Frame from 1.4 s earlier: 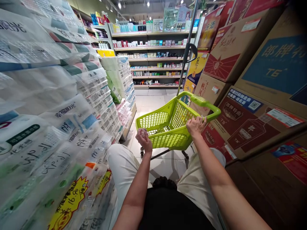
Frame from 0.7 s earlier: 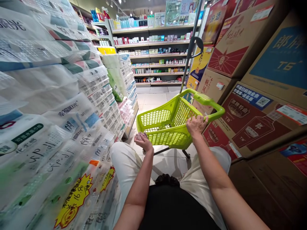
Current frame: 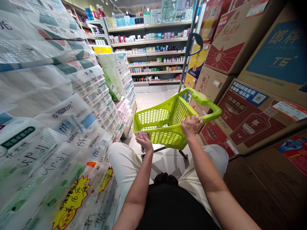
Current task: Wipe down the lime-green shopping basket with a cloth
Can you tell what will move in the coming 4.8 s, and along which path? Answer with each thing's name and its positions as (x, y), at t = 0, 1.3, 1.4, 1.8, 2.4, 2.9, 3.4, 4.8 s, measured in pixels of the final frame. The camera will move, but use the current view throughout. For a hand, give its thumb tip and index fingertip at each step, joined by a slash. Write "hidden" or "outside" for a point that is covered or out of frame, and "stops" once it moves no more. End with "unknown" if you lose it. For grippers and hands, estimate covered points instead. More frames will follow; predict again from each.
small pinkish-grey cloth: (143, 135) (163, 132) (158, 131) (161, 130) (172, 133) (175, 137) (178, 140) (177, 141)
left hand: (141, 133)/(137, 133) (164, 135)/(160, 127) (162, 134)/(156, 127) (163, 135)/(162, 129) (171, 137)/(177, 134) (175, 139)/(180, 138) (181, 143)/(184, 141) (179, 145)/(183, 143)
right hand: (184, 119)/(185, 119) (182, 126)/(180, 124) (182, 127)/(179, 125) (185, 128)/(181, 125) (194, 131)/(188, 125) stops

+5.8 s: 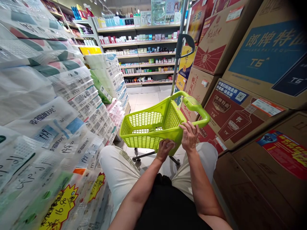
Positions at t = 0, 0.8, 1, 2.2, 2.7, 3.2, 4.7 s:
lime-green wheeled shopping basket cart: (158, 125) (158, 125) (159, 125) (160, 125) (162, 126) (162, 124) (163, 122)
small pinkish-grey cloth: (168, 143) (154, 138) (154, 142) (140, 141) (140, 145) (134, 146) (132, 146)
left hand: (171, 146)/(174, 144) (155, 142)/(159, 140) (153, 145)/(157, 142) (141, 147)/(144, 141) (140, 150)/(141, 144) (135, 149)/(135, 143) (136, 149)/(136, 144)
right hand: (185, 131)/(179, 126) (186, 131)/(180, 125) (186, 131)/(180, 125) (187, 131)/(181, 125) (184, 126)/(182, 123) (157, 130)/(159, 133) (161, 131)/(162, 135)

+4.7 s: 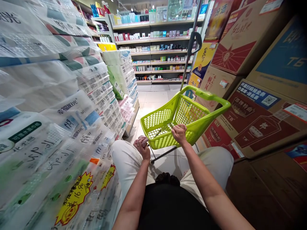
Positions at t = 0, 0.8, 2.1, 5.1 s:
small pinkish-grey cloth: (142, 141) (149, 136) (149, 137) hidden
left hand: (146, 145)/(147, 140) (151, 142)/(155, 136) (149, 143)/(153, 136) unknown
right hand: (173, 129)/(173, 134) (182, 131)/(182, 135) (175, 141)/(177, 146) (173, 142)/(175, 146)

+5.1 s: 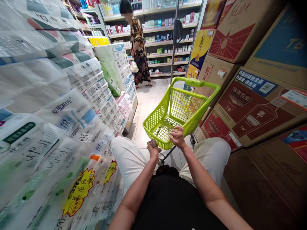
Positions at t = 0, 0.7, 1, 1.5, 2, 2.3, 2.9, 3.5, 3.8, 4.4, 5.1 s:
lime-green wheeled shopping basket cart: (175, 116) (174, 116) (173, 116) (172, 116) (173, 116) (171, 116) stops
small pinkish-grey cloth: hidden (148, 139) (145, 139) (147, 142) (145, 139) (146, 137) (151, 129) (152, 131) (153, 140) (154, 137) (156, 132)
right hand: (170, 135)/(173, 140) (173, 137)/(176, 142) (176, 138)/(178, 142) (160, 141)/(162, 145) (166, 143)/(169, 147) (171, 142)/(175, 147) (175, 140)/(177, 147) (177, 139)/(179, 146) (176, 139)/(176, 143) (178, 139)/(179, 145) (179, 140)/(181, 146)

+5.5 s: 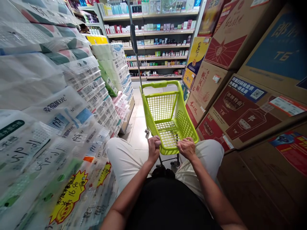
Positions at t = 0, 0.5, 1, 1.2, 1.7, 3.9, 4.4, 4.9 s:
lime-green wheeled shopping basket cart: (168, 119) (169, 119) (168, 119) (167, 120) (169, 119) (163, 122) stops
small pinkish-grey cloth: (157, 143) (160, 148) (157, 137) (157, 143) (158, 139) (151, 135) (145, 128) (144, 121)
left hand: (157, 145)/(158, 142) (161, 150)/(161, 146) (159, 142)/(158, 138) (160, 145)/(158, 140) (160, 142)/(158, 137) (152, 135)/(151, 132) (149, 129)/(147, 127) (148, 125)/(144, 121)

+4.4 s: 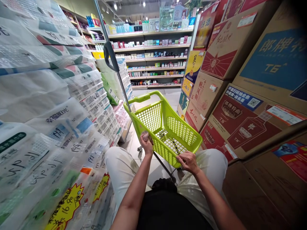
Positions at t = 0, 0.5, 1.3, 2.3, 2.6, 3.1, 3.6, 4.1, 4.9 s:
small pinkish-grey cloth: (145, 136) (145, 129) (142, 132) (129, 130) (138, 123) (141, 123) (153, 132) (161, 136) (169, 140)
left hand: (150, 137)/(148, 135) (148, 133)/(145, 129) (144, 133)/(140, 127) (132, 131)/(127, 125) (136, 127)/(138, 117) (139, 129)/(143, 122) (148, 134)/(153, 133) (158, 143)/(165, 136) (164, 145)/(171, 140)
right hand: (177, 155)/(180, 162) (175, 154)/(176, 156) (173, 152)/(176, 152) (175, 152)/(177, 152) (175, 152)/(177, 153) (179, 151)/(175, 149) (183, 150)/(176, 148) (190, 149)/(180, 147) (198, 149)/(185, 146)

